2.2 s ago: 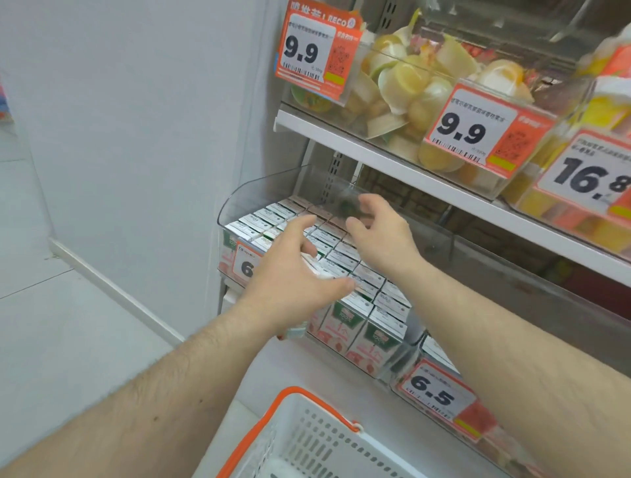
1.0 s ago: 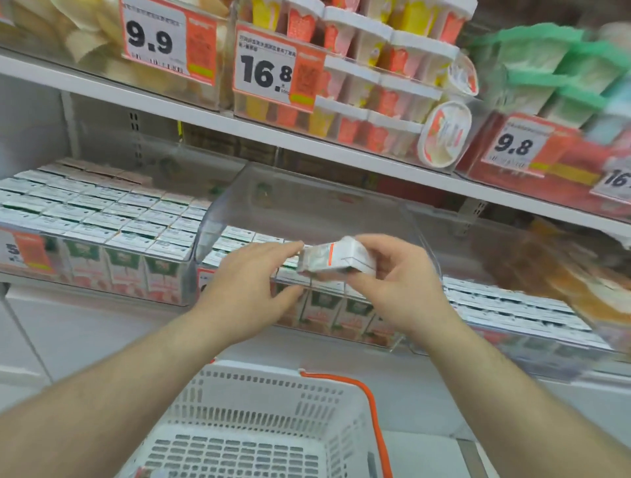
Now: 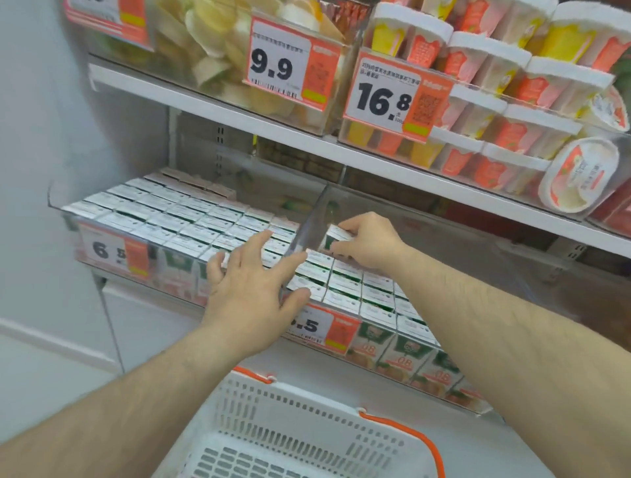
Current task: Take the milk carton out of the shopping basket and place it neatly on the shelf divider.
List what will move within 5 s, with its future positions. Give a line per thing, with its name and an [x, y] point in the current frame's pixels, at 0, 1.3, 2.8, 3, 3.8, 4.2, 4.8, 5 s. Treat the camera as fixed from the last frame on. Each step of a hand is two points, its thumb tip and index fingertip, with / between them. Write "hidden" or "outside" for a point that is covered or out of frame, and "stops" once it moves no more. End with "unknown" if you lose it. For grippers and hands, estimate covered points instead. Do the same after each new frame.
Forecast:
white and green carton with orange fruit print: [337, 239] [324, 247] stops
white and green carton with pink peach print: hidden hidden outside outside [320, 397] [288, 338] [220, 219] [232, 211]
white and green carton with orange fruit print: hidden hidden outside outside [229, 383] [246, 398] [153, 261] [129, 241]
left hand: [305, 287]/[307, 252] [305, 317]/[310, 284] outside outside/[240, 465] [241, 416]/[260, 383] [235, 423]/[292, 374] [170, 287]/[194, 238] [146, 261]/[151, 225]
right hand: [333, 244]/[337, 236] [344, 242]/[329, 238] outside outside [324, 410]/[320, 325] [273, 356]/[285, 275] [225, 213]/[222, 199] [246, 188]/[239, 198]

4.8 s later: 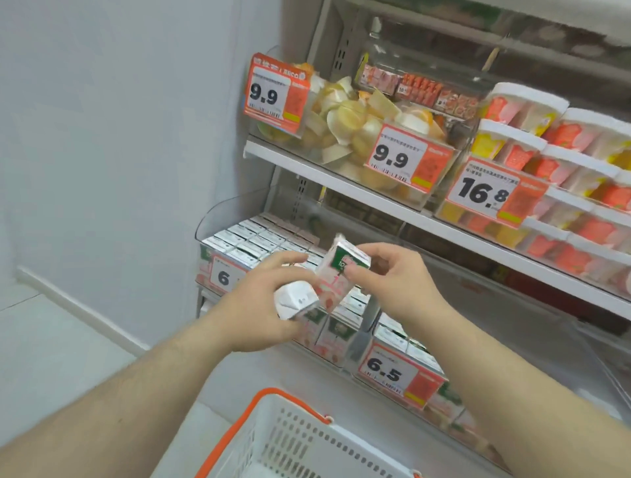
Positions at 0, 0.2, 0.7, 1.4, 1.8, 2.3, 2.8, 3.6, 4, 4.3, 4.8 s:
white and green carton with pink peach print: [340, 271] [338, 262] [339, 225] [325, 246] hidden hidden hidden hidden hidden hidden hidden
white and green carton with orange fruit print: [295, 300] [263, 277] [270, 269] [271, 268] [269, 274] [349, 310] [442, 368] [433, 314] [421, 315] stops
left hand: [303, 323]/[327, 286] [271, 295]/[281, 267] [282, 267]/[263, 249] [280, 269]/[262, 250] [290, 279]/[268, 251] [382, 364]/[349, 258] [437, 417]/[433, 361] [407, 356]/[389, 352] [404, 355]/[388, 353] [404, 354]/[387, 351] [401, 358]/[392, 339]
right hand: [345, 268]/[344, 256] [353, 245]/[345, 252] [343, 216]/[352, 217] [327, 247]/[325, 254] [338, 235]/[337, 239] [332, 315]/[340, 310] [467, 376]/[449, 354] [439, 326]/[434, 310] [427, 305]/[416, 313] [400, 283]/[402, 310] [421, 279]/[418, 298]

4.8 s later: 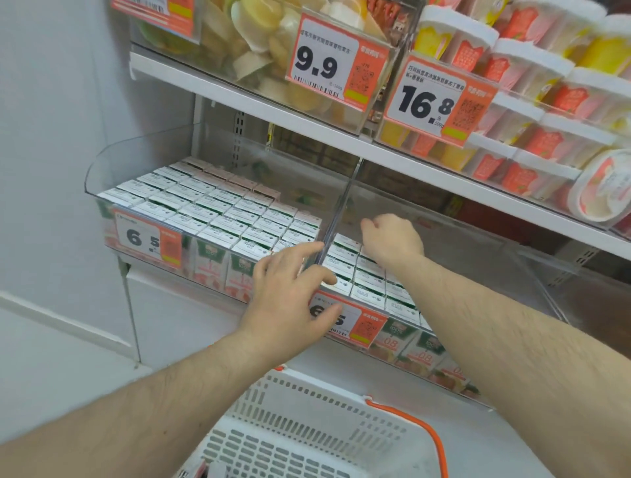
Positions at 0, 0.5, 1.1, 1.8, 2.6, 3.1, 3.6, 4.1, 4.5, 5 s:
white and green carton with orange fruit print: hidden outside outside outside [412, 405] [385, 356] [460, 249] [403, 261] [396, 266] [399, 265]
carton with purple grape print: hidden outside outside outside outside outside [351, 388] [353, 378] [354, 378] [387, 398]
left hand: [342, 304]/[333, 285] [265, 429]/[268, 397] outside [228, 459]/[237, 449] [329, 416]/[318, 422] [383, 384]/[398, 360] [372, 315]/[370, 290] [366, 322]/[363, 309] [368, 320]/[364, 308] [390, 312]/[382, 304]
right hand: [368, 218]/[366, 239] [297, 370]/[314, 400] outside outside [373, 409]/[399, 340] [399, 410]/[416, 328] [454, 260]/[466, 244] [401, 268]/[400, 263] [401, 268]/[397, 271] [432, 259]/[420, 256]

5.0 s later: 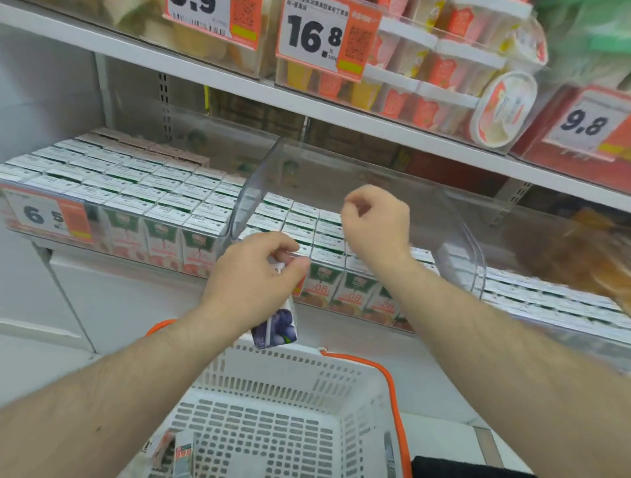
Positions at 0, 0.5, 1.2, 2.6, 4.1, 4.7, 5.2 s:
carton with purple grape print: [274, 323] [303, 355] [365, 342] [512, 255] [495, 266] stops
left hand: [307, 255]/[300, 250] [327, 266]/[322, 280] [348, 341]/[377, 375] [494, 290]/[492, 251] [401, 381]/[396, 351] [189, 422]/[189, 396] [170, 467]/[201, 423]
right hand: [352, 203]/[342, 202] [299, 358]/[293, 302] [391, 372]/[352, 317] [519, 262]/[525, 244] [448, 308]/[443, 325] [264, 420]/[273, 448] [230, 454]/[230, 471]

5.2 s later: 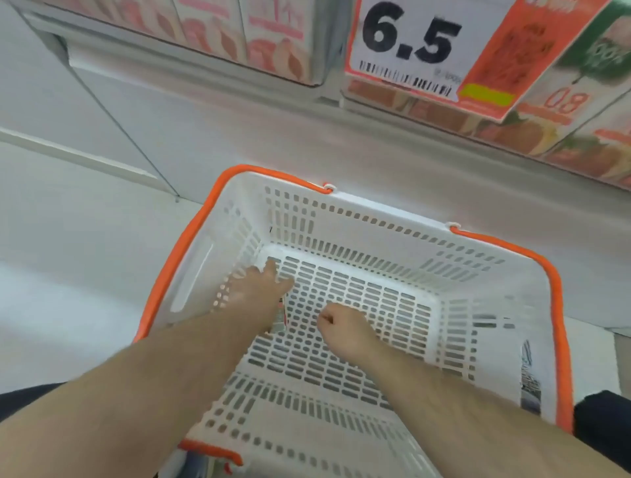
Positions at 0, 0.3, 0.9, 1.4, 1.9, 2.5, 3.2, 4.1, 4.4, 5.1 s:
white and green carton with orange fruit print: [280, 317] [286, 313] [353, 300] [574, 198] hidden hidden outside hidden hidden hidden
left hand: [262, 314]/[288, 279] [267, 306]/[286, 293] [305, 287]/[315, 272] [577, 340]/[475, 255] outside/[595, 99] [534, 24]/outside outside/[519, 57] unknown
right hand: [320, 315]/[320, 329] [265, 333]/[282, 310] [367, 316]/[359, 292] [534, 240]/[475, 191] unknown

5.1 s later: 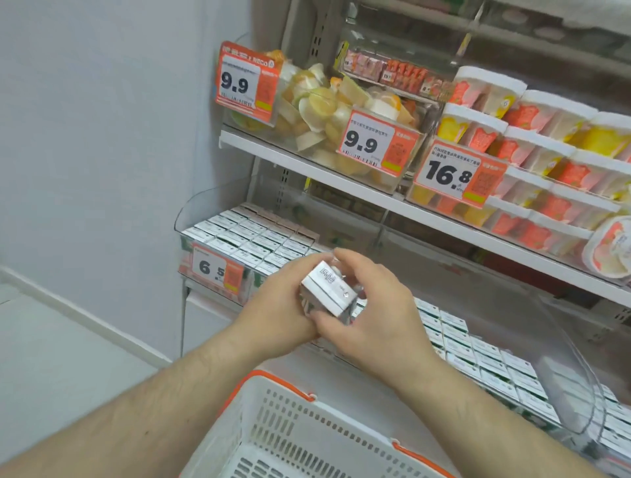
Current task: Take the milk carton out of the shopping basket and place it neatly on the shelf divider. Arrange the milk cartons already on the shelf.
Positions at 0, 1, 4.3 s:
white and green carton with pink peach print: [329, 291] [334, 232] hidden
left hand: [338, 312]/[346, 260] [291, 266]/[288, 250] [225, 241]/[169, 228]
right hand: [312, 307]/[324, 249] [339, 234]/[343, 226] [290, 221]/[308, 248]

